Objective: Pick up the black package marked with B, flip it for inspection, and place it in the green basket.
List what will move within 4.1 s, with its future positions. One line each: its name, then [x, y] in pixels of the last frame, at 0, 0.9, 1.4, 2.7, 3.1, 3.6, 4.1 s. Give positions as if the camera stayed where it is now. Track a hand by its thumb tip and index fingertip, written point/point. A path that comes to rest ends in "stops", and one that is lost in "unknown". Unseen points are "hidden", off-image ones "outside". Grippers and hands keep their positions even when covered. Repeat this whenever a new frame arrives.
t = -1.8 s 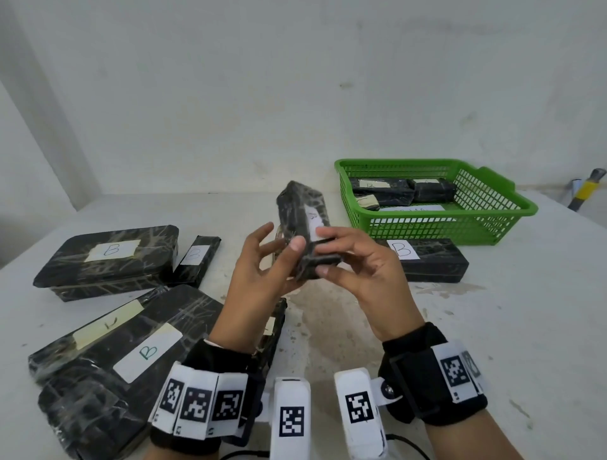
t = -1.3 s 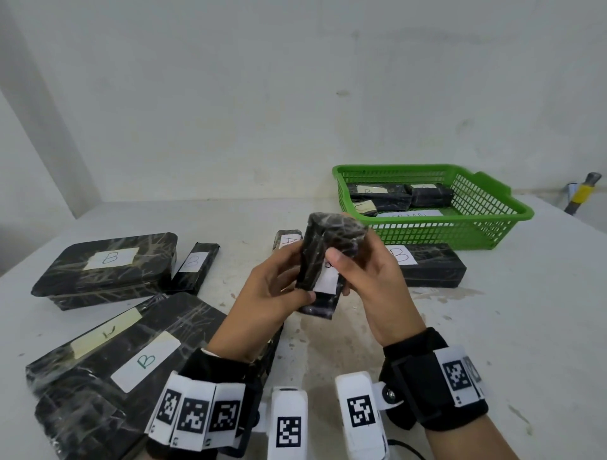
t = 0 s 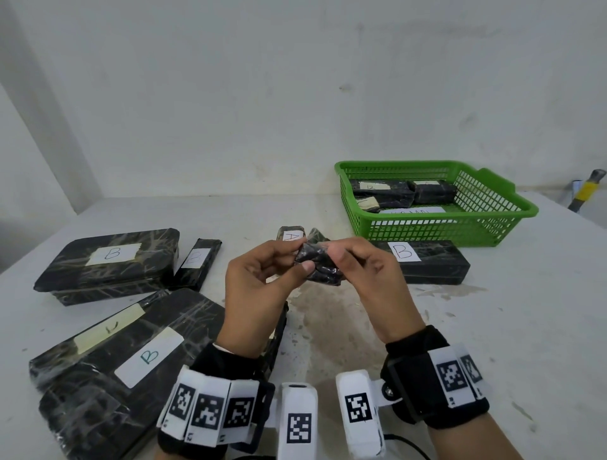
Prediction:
small black package marked B: [319, 258] [324, 261] [325, 251] [359, 212] [424, 187] [411, 185] [403, 204]
left hand: [307, 265]/[302, 243] [305, 259]/[310, 245] [304, 260]/[306, 241] [327, 211]/[332, 215] [377, 185]/[372, 198] [354, 200]/[355, 183] [352, 201]/[349, 180]
right hand: [332, 253]/[319, 250] [325, 258]/[325, 255] [316, 273]/[322, 250] [406, 207]/[400, 203] [474, 162]/[461, 177] [425, 172]/[436, 179] [419, 192]/[428, 199]

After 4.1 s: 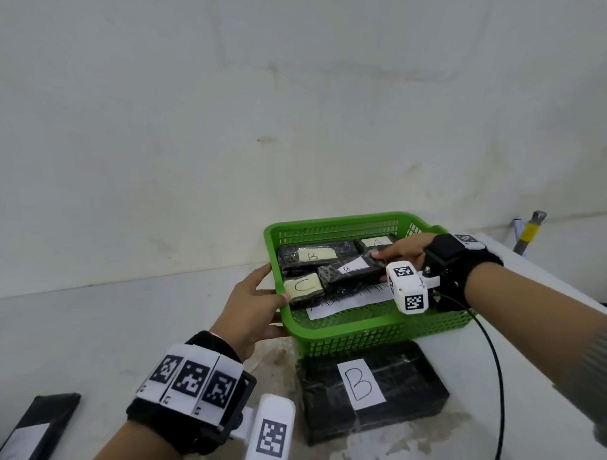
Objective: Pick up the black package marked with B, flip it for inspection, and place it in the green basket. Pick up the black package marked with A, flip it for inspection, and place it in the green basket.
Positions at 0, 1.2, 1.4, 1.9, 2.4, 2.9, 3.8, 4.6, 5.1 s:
small black package marked B: [352, 271] [353, 287] stops
left hand: [284, 299]/[279, 263] [285, 293]/[276, 297] [254, 302]/[253, 313] outside outside outside outside outside outside
right hand: [368, 259]/[380, 269] [359, 237]/[364, 236] [321, 264]/[323, 266] outside outside outside outside outside outside

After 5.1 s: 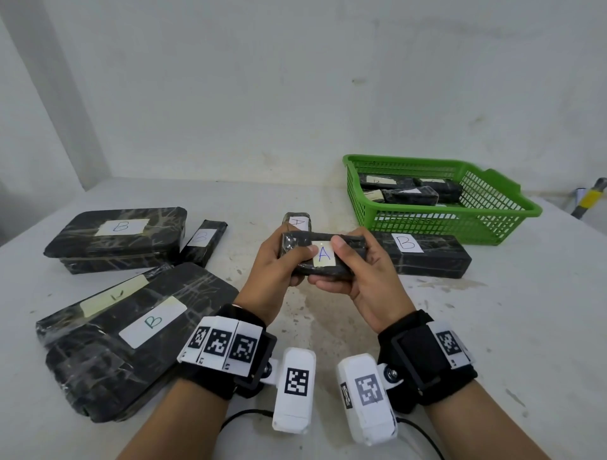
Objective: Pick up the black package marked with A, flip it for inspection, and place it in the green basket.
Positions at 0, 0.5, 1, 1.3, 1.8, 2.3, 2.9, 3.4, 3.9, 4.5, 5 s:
small black package marked A: [322, 254] [320, 242] [328, 236] [327, 239] [326, 241] [328, 248] [328, 246] [334, 241] [336, 238] [334, 244] [332, 241]
left hand: [315, 247]/[308, 246] [308, 242]/[306, 228] [301, 235]/[312, 227] [295, 230]/[302, 206] [296, 229]/[306, 215] [307, 239]/[310, 232] [304, 238]/[311, 233] [304, 231]/[317, 227] [301, 223]/[314, 221] [294, 224]/[318, 233] [304, 228]/[308, 223]
right hand: [335, 240]/[337, 244] [340, 236]/[329, 229] [341, 242]/[348, 208] [364, 222]/[338, 212] [364, 225]/[343, 222] [346, 236]/[341, 241] [342, 234]/[342, 235] [343, 237]/[346, 230] [360, 226]/[350, 227] stops

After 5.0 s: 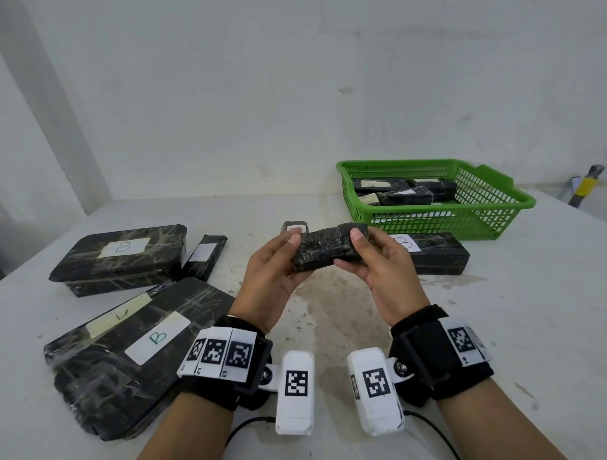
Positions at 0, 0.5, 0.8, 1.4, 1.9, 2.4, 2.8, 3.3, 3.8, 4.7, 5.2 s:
left hand: [299, 235]/[304, 230] [310, 246]/[309, 233] [312, 248]/[313, 236] [310, 255]/[312, 236] [311, 248]/[315, 240] [305, 254]/[309, 241] [306, 239]/[314, 236] [299, 230]/[311, 237] [302, 241]/[310, 239] [302, 239]/[313, 240] [311, 250]/[314, 240]
right hand: [354, 230]/[345, 229] [357, 228]/[342, 234] [350, 233]/[342, 234] [341, 239]/[339, 234] [335, 246]/[342, 235] [335, 242]/[331, 237] [335, 248]/[339, 232] [351, 231]/[338, 222] [349, 232]/[335, 230] [342, 237]/[338, 242] [338, 243]/[336, 243]

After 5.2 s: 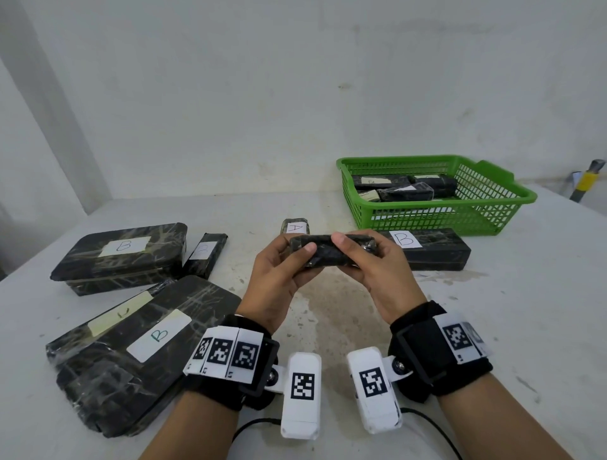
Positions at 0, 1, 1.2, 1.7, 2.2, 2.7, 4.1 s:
small black package marked A: [331, 249] [324, 239] [327, 242] [330, 245] [331, 254] [329, 245] [321, 243]
left hand: [312, 246]/[315, 237] [298, 241]/[304, 222] [301, 229]/[307, 227] [307, 237]/[314, 230] [312, 254]/[316, 239] [312, 250]/[314, 232] [280, 230]/[299, 231]
right hand: [338, 239]/[337, 239] [352, 227]/[339, 227] [352, 230]/[339, 231] [356, 223]/[345, 234] [341, 236]/[337, 237] [337, 238]/[338, 226] [357, 220]/[337, 215]

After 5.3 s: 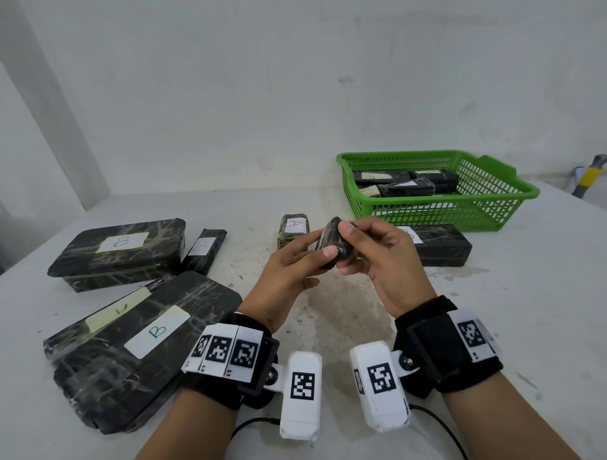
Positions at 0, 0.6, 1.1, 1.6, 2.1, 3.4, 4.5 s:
small black package marked A: [335, 242] [332, 246] [333, 245] [324, 238] [321, 241] [329, 249] [322, 234]
left hand: [332, 251]/[336, 230] [330, 252]/[343, 251] [331, 249]/[344, 243] [316, 239]/[304, 222] [304, 242]/[295, 221] [308, 250]/[314, 238] [280, 235]/[293, 230]
right hand: [346, 228]/[341, 236] [342, 225]/[339, 241] [334, 231]/[339, 240] [344, 228]/[347, 235] [341, 238]/[339, 226] [334, 240]/[331, 248] [353, 236]/[352, 212]

